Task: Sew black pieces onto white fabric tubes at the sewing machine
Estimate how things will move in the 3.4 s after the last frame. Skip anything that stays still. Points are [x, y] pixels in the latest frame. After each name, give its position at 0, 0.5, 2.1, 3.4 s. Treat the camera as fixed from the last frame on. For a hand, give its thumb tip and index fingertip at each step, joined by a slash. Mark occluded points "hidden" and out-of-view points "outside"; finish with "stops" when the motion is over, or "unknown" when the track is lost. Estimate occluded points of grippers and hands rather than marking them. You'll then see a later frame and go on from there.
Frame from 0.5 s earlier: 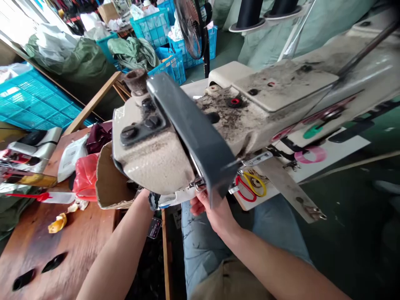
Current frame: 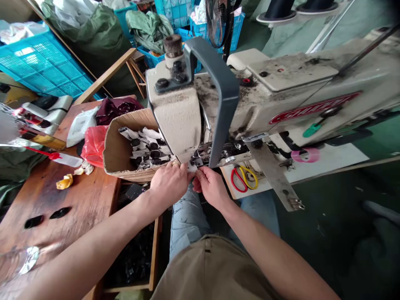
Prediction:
white fabric tube: [191, 168] [181, 178] [189, 177] [188, 175]
left hand: [190, 172]/[182, 171] [191, 161]/[191, 168] [192, 169]/[184, 168] unknown

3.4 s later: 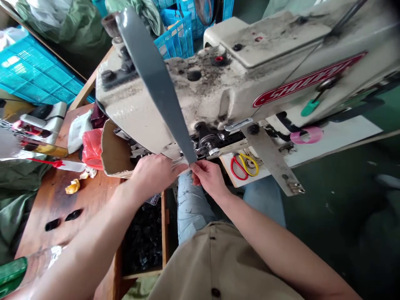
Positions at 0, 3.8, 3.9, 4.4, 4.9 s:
white fabric tube: [183, 169] [168, 165] [167, 167] [163, 188] [170, 207]

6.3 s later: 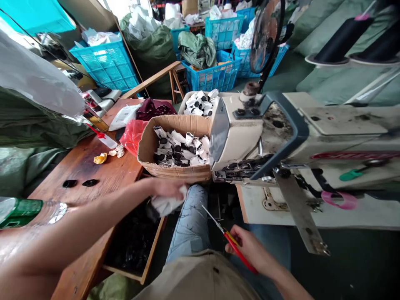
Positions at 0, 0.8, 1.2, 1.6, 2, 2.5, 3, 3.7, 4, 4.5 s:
white fabric tube: hidden hidden [175, 135] [202, 226] [211, 264] [211, 272] [188, 253] [95, 298] outside [168, 269]
red and yellow scissors: [230, 238] [257, 198] stops
small black piece: hidden hidden hidden hidden hidden hidden hidden hidden [143, 240] [179, 241]
left hand: [186, 191]/[188, 184] [182, 143]/[180, 139] [176, 144]/[180, 142] [202, 263]/[209, 254] [209, 242]/[209, 239] [217, 256]/[217, 246] [193, 247]/[195, 239] [97, 276]/[97, 281] [111, 276]/[108, 284] [173, 255]/[171, 260]
right hand: [222, 242]/[230, 242] [250, 205]/[252, 201] [221, 217]/[220, 209] [196, 225]/[197, 215] [217, 257]/[211, 229] [217, 246]/[221, 252] [193, 244]/[198, 249] [145, 241]/[145, 236] [141, 243]/[143, 242] [179, 250]/[178, 242]

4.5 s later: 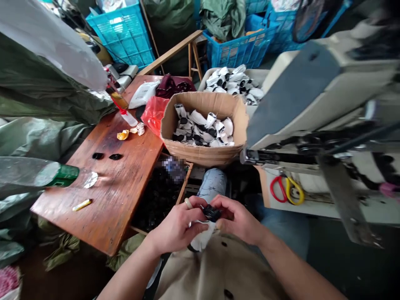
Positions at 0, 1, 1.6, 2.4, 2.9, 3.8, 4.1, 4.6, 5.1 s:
white fabric tube: [202, 236] [261, 251] [247, 224] [257, 243] [250, 241] [257, 239] [254, 235] [274, 260] [270, 274]
small black piece: [212, 213] [255, 209] [251, 211] [264, 227] [257, 224] [259, 223] [258, 220] [278, 235] [271, 243]
left hand: [206, 225]/[203, 229] [269, 234]/[254, 232] [246, 219]/[245, 222] [259, 236]/[257, 235] [255, 235]/[251, 236] [261, 231]/[260, 231] [260, 227]/[258, 222] [287, 256]/[272, 244] [268, 257]/[262, 250]
right hand: [214, 221]/[208, 215] [256, 205]/[253, 207] [257, 218]/[260, 219] [273, 226]/[272, 235] [261, 231]/[257, 228] [266, 226]/[266, 233] [266, 229]/[266, 233] [286, 255]/[280, 247] [283, 256]/[283, 255]

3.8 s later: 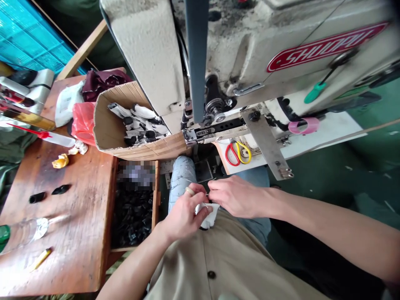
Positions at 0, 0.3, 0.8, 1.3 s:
white fabric tube: [209, 215] [206, 213] [210, 234] [214, 245]
small black piece: [211, 198] [207, 196] [213, 208] [214, 216]
left hand: [209, 207]/[210, 206] [208, 204]/[208, 199] [218, 226]/[207, 220] [213, 229]/[208, 226]
right hand: [216, 199]/[218, 204] [214, 203]/[217, 205] [220, 224]/[220, 216] [221, 224]/[226, 220]

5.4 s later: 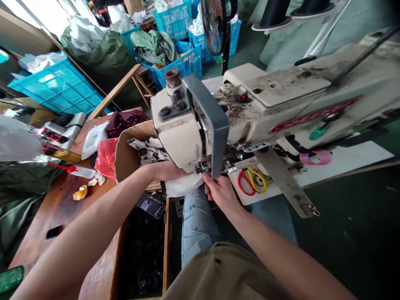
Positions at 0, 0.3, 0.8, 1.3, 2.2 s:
white fabric tube: [183, 185] [192, 185] [184, 187] [184, 183] [197, 180]
right hand: [203, 172]/[206, 188] [202, 178]/[205, 187] [203, 177]/[201, 183] [203, 177]/[199, 182] [202, 174]/[202, 183]

